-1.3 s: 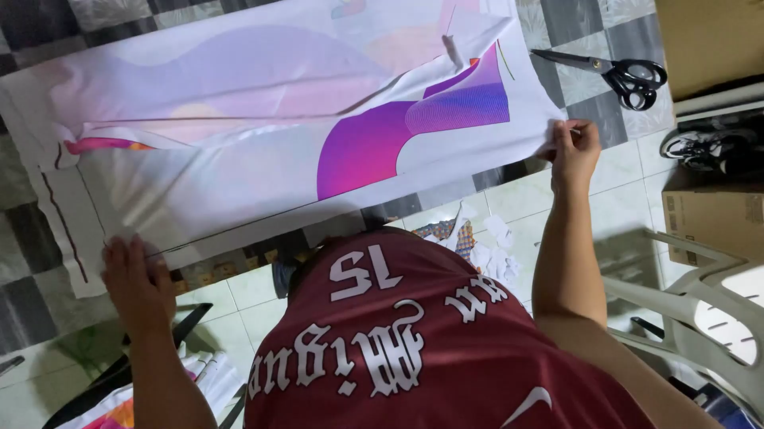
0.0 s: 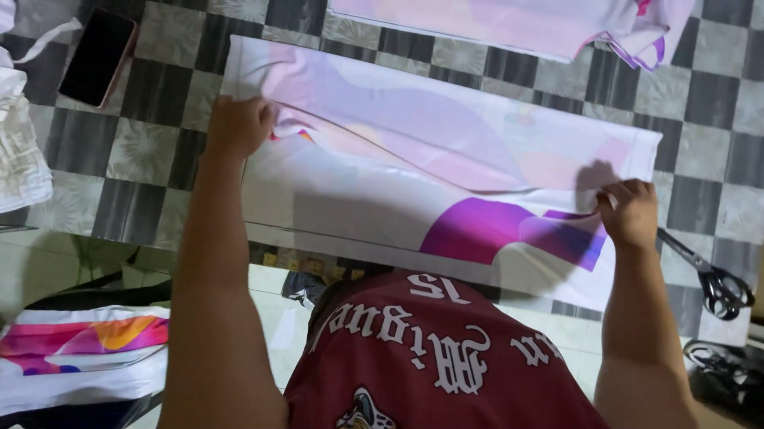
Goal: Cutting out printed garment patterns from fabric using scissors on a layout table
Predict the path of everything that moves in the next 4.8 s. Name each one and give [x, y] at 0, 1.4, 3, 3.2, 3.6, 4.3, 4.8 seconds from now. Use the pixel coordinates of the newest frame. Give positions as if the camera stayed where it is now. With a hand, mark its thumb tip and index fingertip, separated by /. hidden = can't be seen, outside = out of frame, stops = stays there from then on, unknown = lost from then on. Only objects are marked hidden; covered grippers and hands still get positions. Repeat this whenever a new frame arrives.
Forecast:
white fabric panel with pink and purple print: [436, 167] [414, 164] [405, 197] [415, 187] [409, 193] [408, 214] [406, 207]
left hand: [273, 105]/[263, 118] [156, 31]/[134, 21] [166, 166]/[167, 165] [170, 154]/[171, 152] [168, 161]/[169, 163] [191, 241]/[197, 228] [177, 182]/[176, 187]
right hand: [601, 194]/[602, 190] [728, 211]/[728, 203] unknown

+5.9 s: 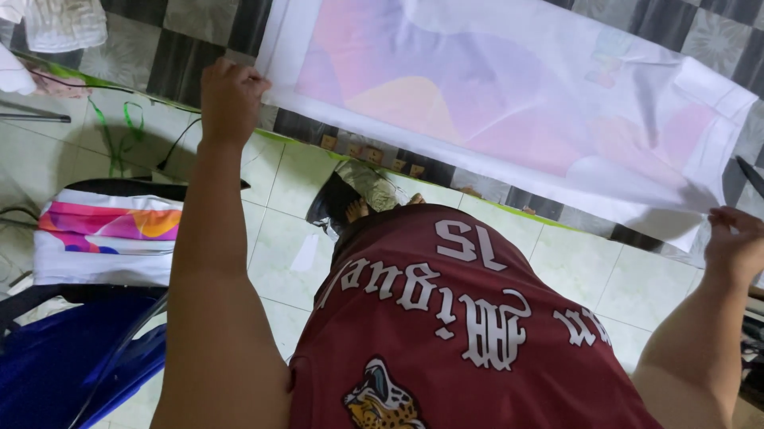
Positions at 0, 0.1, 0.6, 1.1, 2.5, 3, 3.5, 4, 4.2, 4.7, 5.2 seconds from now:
white fabric panel with pink and purple print: [495, 93] [494, 95] [498, 85] [499, 89] [517, 68] [524, 56] [536, 40] [535, 41] [540, 42] [532, 53] [561, 57]
left hand: [262, 87]/[268, 74] [259, 92]/[268, 79] [263, 103]/[271, 95] [264, 90]/[278, 80] [350, 22]/outside outside outside outside outside outside [394, 9]/outside
right hand: [714, 211]/[715, 205] [712, 211]/[711, 207] [701, 220]/[709, 215] [703, 221]/[705, 213] [761, 123]/outside outside outside outside outside [694, 59]/[729, 34] outside

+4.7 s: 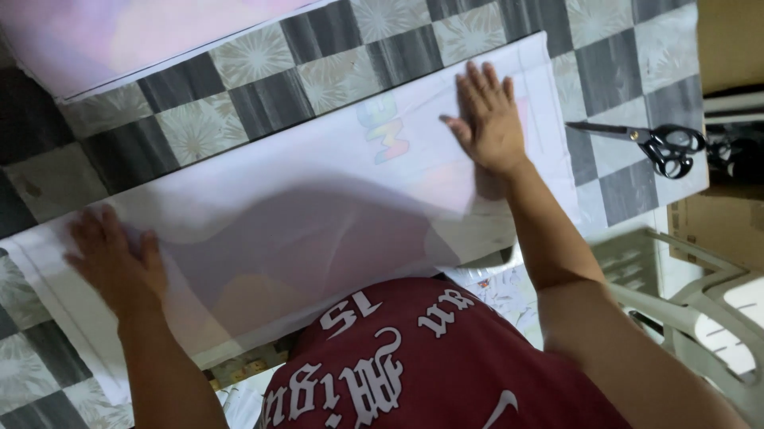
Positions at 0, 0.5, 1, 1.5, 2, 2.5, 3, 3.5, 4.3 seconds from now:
white fabric panel with pink and purple print: [304, 214] [319, 221] [323, 242] [312, 244] [315, 246] [308, 251] [313, 235] stops
left hand: [149, 239]/[109, 209] [150, 296]/[117, 275] [212, 370]/[210, 365] [214, 371]/[207, 375] [201, 380]/[204, 378] [210, 378]/[212, 374] [311, 351]/[306, 336] [319, 344]/[310, 339] [315, 340]/[312, 340]
right hand: [449, 118]/[463, 73] [604, 180]/[603, 176] [582, 216]/[584, 209] [578, 212]/[581, 212] [583, 210]/[588, 212] [573, 209]/[578, 209] stops

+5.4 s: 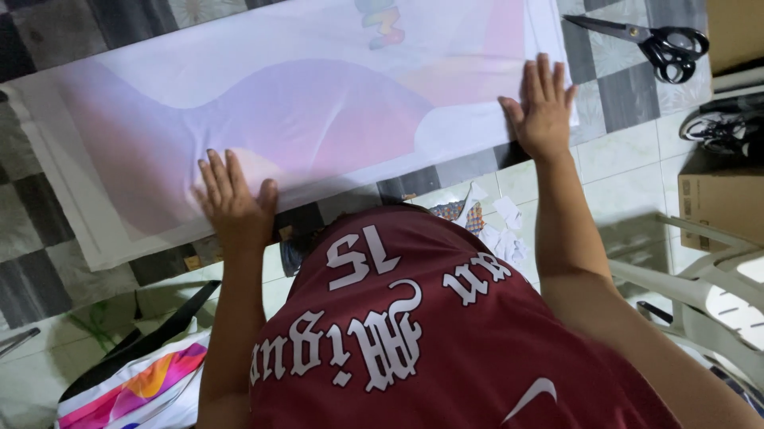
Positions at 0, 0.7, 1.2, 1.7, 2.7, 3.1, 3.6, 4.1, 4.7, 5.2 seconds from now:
white fabric panel with pink and purple print: [304, 113] [302, 105] [296, 111] [287, 114] [301, 118] [301, 111] [300, 105] [299, 112] stops
black tailor's scissors: [645, 38] [645, 38] [645, 38] [645, 38] [645, 38] [645, 38] [645, 38] [645, 38] [642, 47] [581, 119]
left hand: [264, 179]/[226, 152] [131, 174]/[73, 170] [104, 93]/[52, 75] [74, 90]/[7, 70] [162, 160]/[114, 139] [156, 153]/[109, 136] [155, 142]/[97, 117] [192, 121]/[149, 98] [174, 144]/[121, 118] [73, 269]/[42, 253]
right hand: [501, 100]/[530, 63] [465, 58]/[493, 11] outside [599, 51]/[641, 9] outside outside outside [576, 7]/outside [659, 81]/[669, 53] [557, 169]/[557, 157]

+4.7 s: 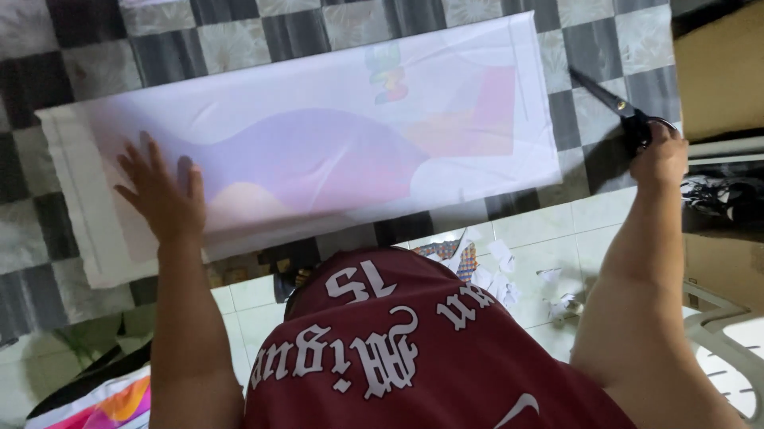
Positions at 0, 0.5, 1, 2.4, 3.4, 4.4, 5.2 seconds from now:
white fabric panel with pink and purple print: [310, 145] [310, 145] [310, 145] [274, 187] [263, 185] [245, 174] [224, 165]
black tailor's scissors: [627, 113] [565, 176] [183, 362] [134, 331] [111, 322] [74, 297] [58, 270]
left hand: [191, 167]/[146, 141] [76, 276]/[51, 259] [102, 289]/[88, 281] [78, 288]/[69, 290] [77, 290]/[69, 292] [67, 294]/[66, 292] [61, 296]/[54, 288]
right hand: [642, 144]/[651, 121] [545, 217]/[546, 207] [189, 406]/[216, 386] [110, 368]/[145, 353] [94, 355]/[124, 350] [43, 322]/[92, 319] [31, 289]/[83, 295]

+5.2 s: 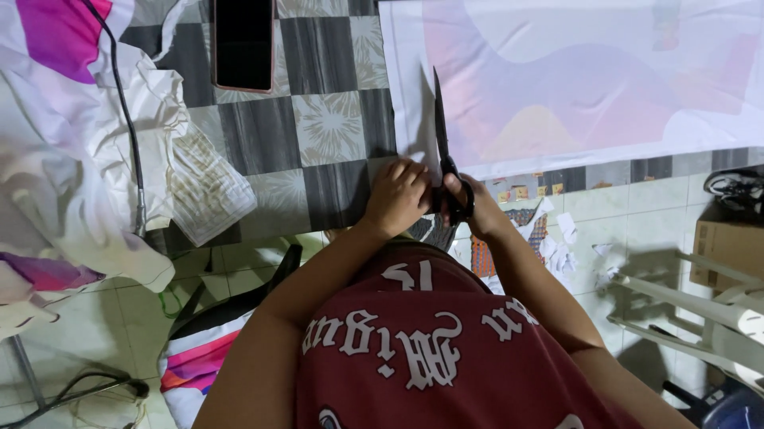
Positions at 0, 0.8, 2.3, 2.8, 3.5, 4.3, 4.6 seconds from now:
white fabric panel with pink and purple print: [585, 81] [587, 79] [601, 74] [588, 87] stops
black tailor's scissors: [446, 161] [446, 130] [439, 84] [435, 74] [545, 271] [694, 245] [715, 217]
white fabric strip: hidden [411, 95] [409, 83] [408, 94] [543, 305] hidden hidden
left hand: [426, 189]/[426, 180] [427, 188]/[424, 184] [428, 182]/[424, 184] [425, 189]/[422, 187] [532, 277]/[548, 272] [576, 172]/[595, 144] [563, 149]/[556, 113]
right hand: [440, 174]/[438, 192] [441, 143]/[439, 163] [429, 93]/[436, 120] [425, 84]/[432, 102] [522, 297]/[535, 291] [687, 263]/[671, 263] [714, 224]/[690, 234]

